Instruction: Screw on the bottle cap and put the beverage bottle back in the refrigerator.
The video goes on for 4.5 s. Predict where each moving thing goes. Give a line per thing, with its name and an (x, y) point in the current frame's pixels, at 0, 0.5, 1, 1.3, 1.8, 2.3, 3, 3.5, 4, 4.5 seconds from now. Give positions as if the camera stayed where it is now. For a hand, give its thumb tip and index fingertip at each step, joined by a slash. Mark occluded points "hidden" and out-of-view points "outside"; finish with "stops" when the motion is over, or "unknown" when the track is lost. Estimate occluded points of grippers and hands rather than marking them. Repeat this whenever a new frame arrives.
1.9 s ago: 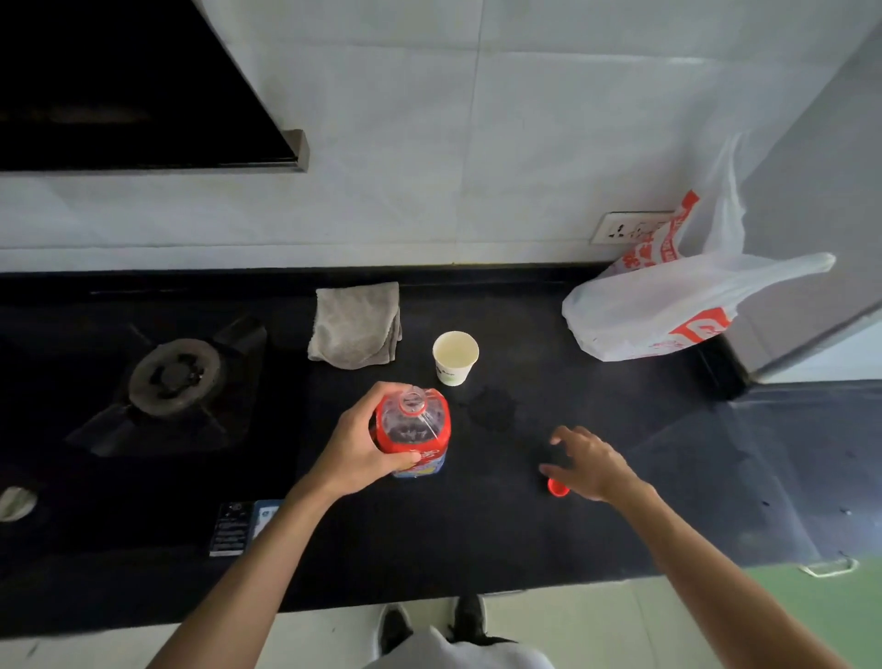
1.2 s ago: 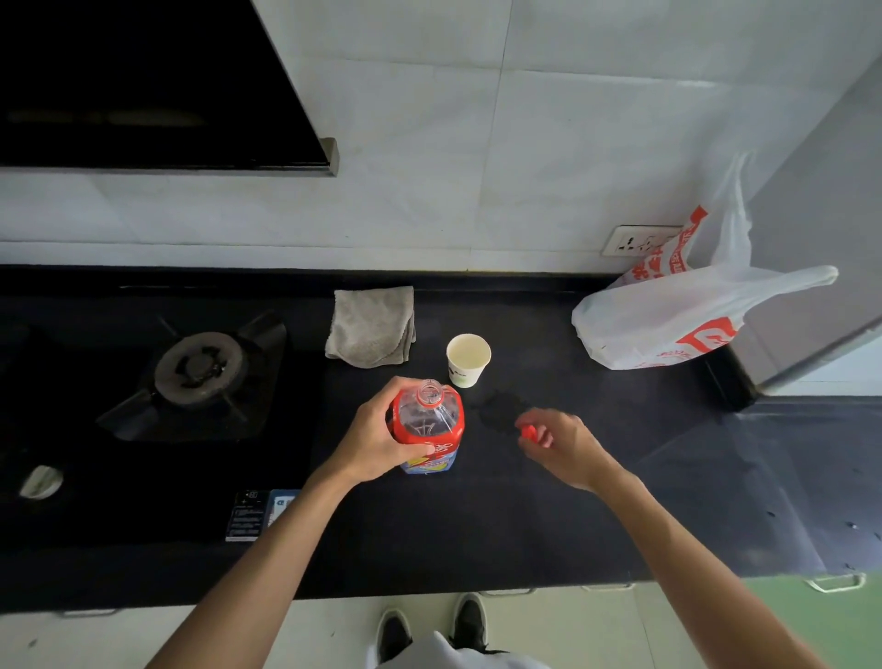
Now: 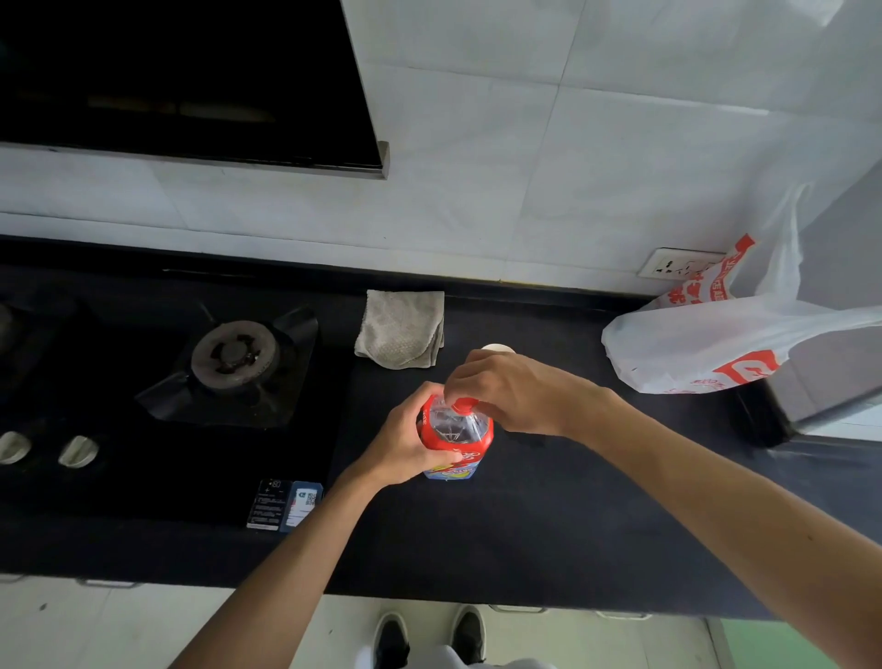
left hand: (463, 456)/(453, 398) (461, 457)/(452, 403) (462, 457)/(456, 396) (460, 457)/(455, 399) (462, 456)/(455, 399) (461, 456)/(455, 402) (466, 456)/(458, 398) (467, 455)/(460, 397) (476, 453)/(461, 393) (488, 453)/(460, 389)
right hand: (466, 414)/(448, 398) (460, 408)/(446, 395) (450, 404)/(438, 365) (451, 405)/(452, 382) (459, 421)/(438, 379) (436, 385)/(481, 395) (452, 403)/(470, 392) (478, 393)/(483, 374) (522, 378)/(526, 360) (468, 453)/(457, 384)

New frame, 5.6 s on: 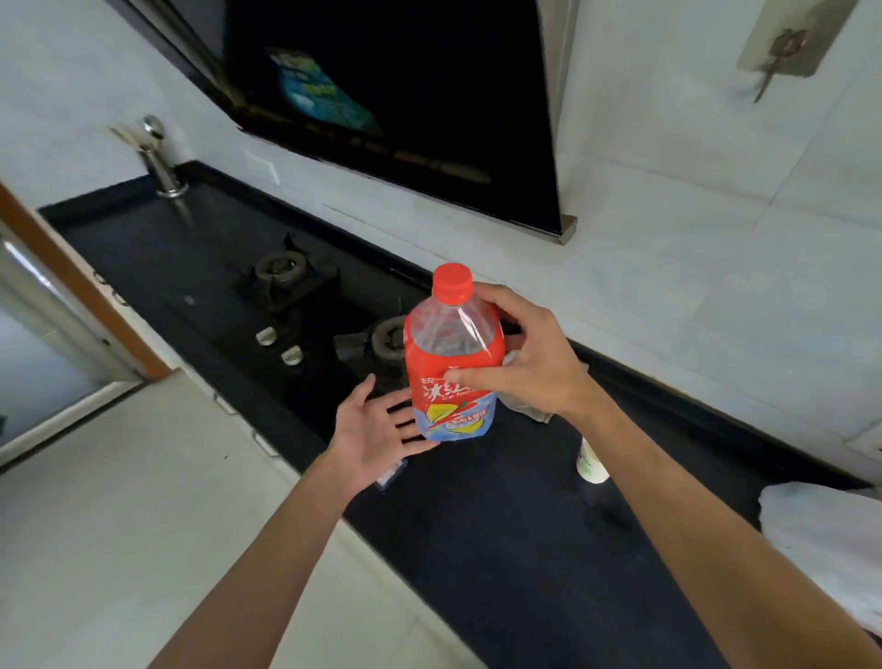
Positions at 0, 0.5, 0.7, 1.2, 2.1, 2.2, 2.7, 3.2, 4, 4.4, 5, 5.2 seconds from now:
red-labelled iced tea bottle: (453, 366) (182, 377) (15, 407) outside outside outside outside hidden hidden hidden hidden hidden
red bottle cap: (452, 283) (165, 267) outside outside hidden hidden hidden hidden hidden hidden hidden hidden
left hand: (380, 376)/(424, 395) (151, 397)/(226, 401) (1, 437)/(102, 430) outside outside unknown
right hand: (449, 369)/(459, 290) (202, 372)/(192, 283) (42, 395)/(42, 302) outside unknown

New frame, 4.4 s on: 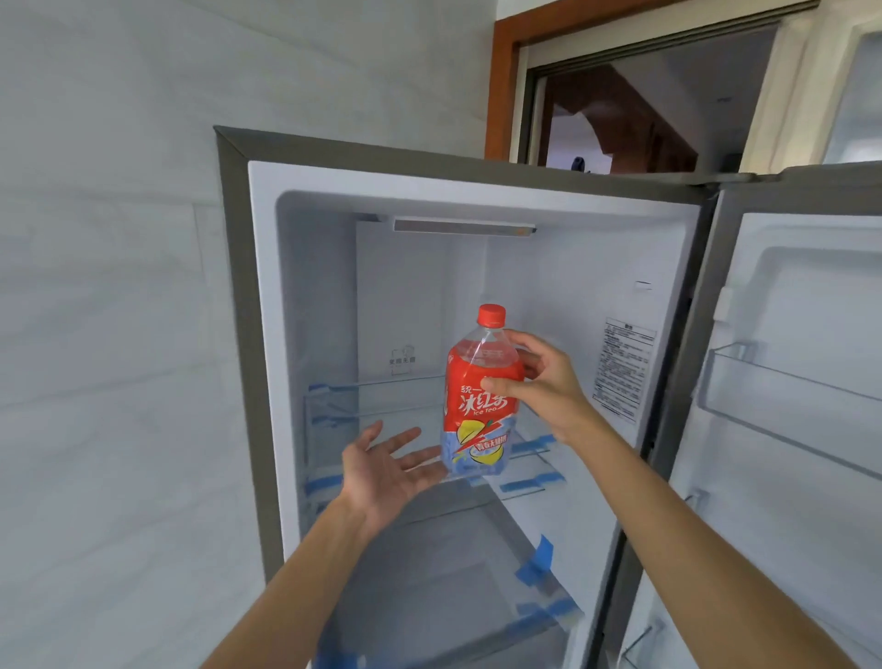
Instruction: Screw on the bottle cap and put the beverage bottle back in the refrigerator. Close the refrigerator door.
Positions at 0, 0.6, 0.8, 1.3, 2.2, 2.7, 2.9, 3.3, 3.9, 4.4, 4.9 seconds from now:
red-labelled iced tea bottle: (482, 400) (441, 372) (433, 372) (429, 374) stops
red bottle cap: (491, 316) (441, 310) (432, 312) stops
left hand: (387, 428)/(422, 439) (373, 387)/(396, 392) (371, 386)/(392, 390) (374, 385)/(393, 389) (422, 464)/(398, 429) (440, 560)/(417, 505) (475, 595)/(448, 534) outside/(584, 627) outside unknown
right hand: (484, 387)/(494, 338) (439, 365)/(444, 329) (430, 367)/(435, 331) (426, 361)/(432, 332) (459, 472)/(473, 419) (502, 588)/(516, 507) (558, 633)/(568, 532) outside/(762, 659) outside unknown

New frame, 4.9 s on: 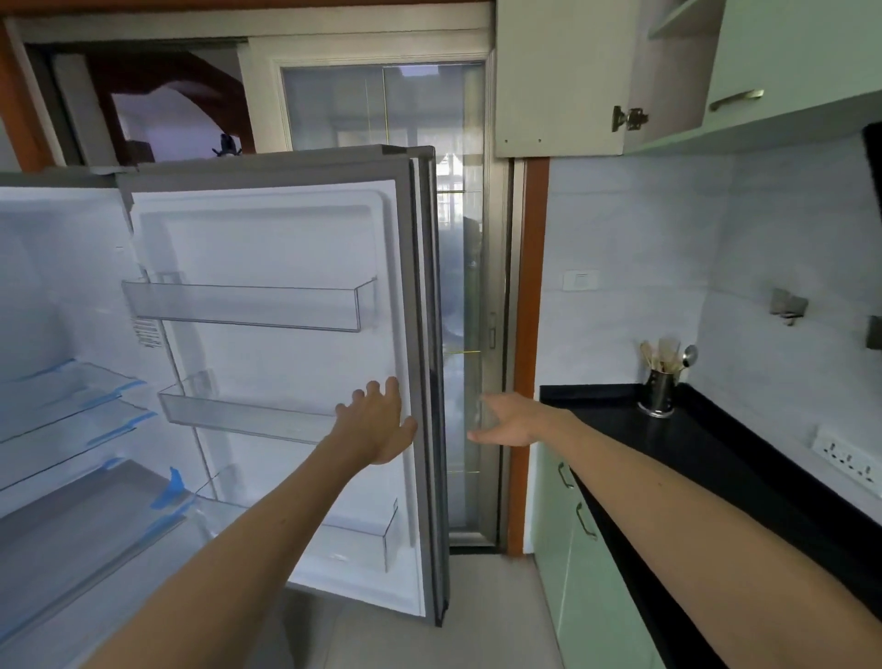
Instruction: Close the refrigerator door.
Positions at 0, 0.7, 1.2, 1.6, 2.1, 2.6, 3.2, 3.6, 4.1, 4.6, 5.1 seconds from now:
grey refrigerator door: (296, 372) (318, 380) (300, 406) (235, 450) (58, 467) outside outside outside outside outside outside
left hand: (413, 417)/(391, 382) (420, 414)/(396, 375) (370, 432)/(333, 376) (252, 488)/(178, 436) outside outside outside outside outside outside outside
right hand: (467, 434)/(475, 391) (448, 427)/(436, 372) (422, 437)/(394, 403) (308, 459)/(273, 400) (25, 463)/outside outside outside outside outside outside outside

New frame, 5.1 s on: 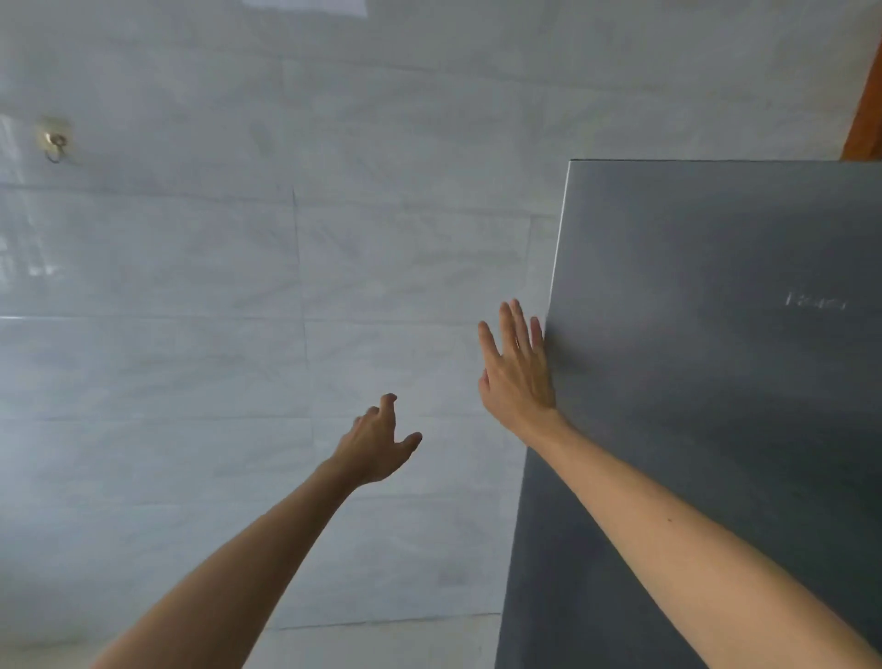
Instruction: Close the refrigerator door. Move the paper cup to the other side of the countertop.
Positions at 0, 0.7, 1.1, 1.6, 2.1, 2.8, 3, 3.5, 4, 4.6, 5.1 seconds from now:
left hand: (418, 431)/(391, 397) outside unknown
right hand: (498, 376)/(492, 329) outside/(18, 533) outside unknown

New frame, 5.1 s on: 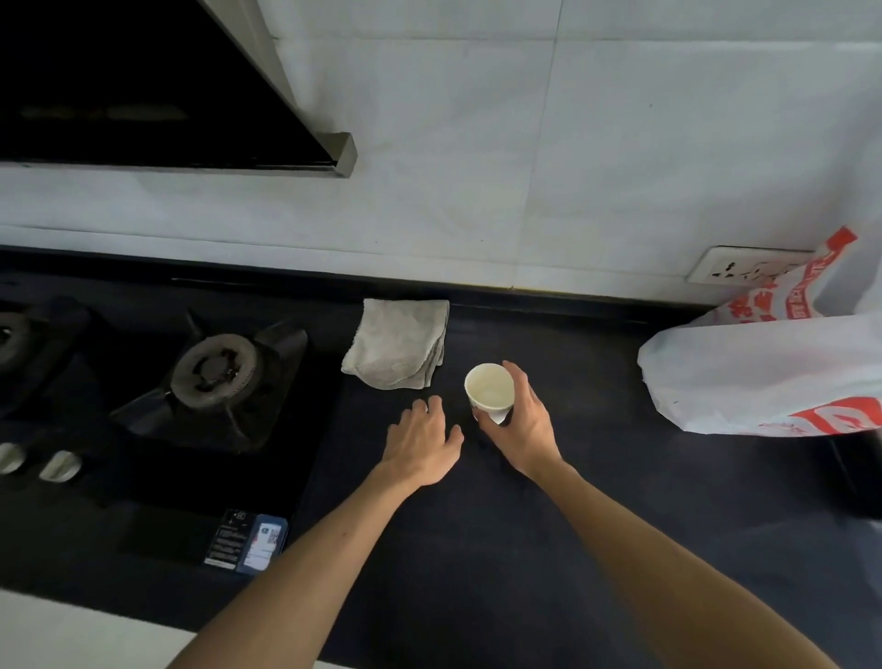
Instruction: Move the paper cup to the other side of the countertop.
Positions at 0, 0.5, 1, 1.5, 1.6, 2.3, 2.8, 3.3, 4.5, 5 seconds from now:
white paper cup: (489, 392) (437, 346) (273, 360) outside outside outside outside outside outside outside
left hand: (457, 425)/(439, 407) (370, 350)/(410, 365) (171, 364)/(256, 369) outside outside outside outside outside outside outside
right hand: (475, 410)/(506, 363) (417, 372)/(445, 303) (243, 404)/(272, 303) outside outside outside outside outside outside outside

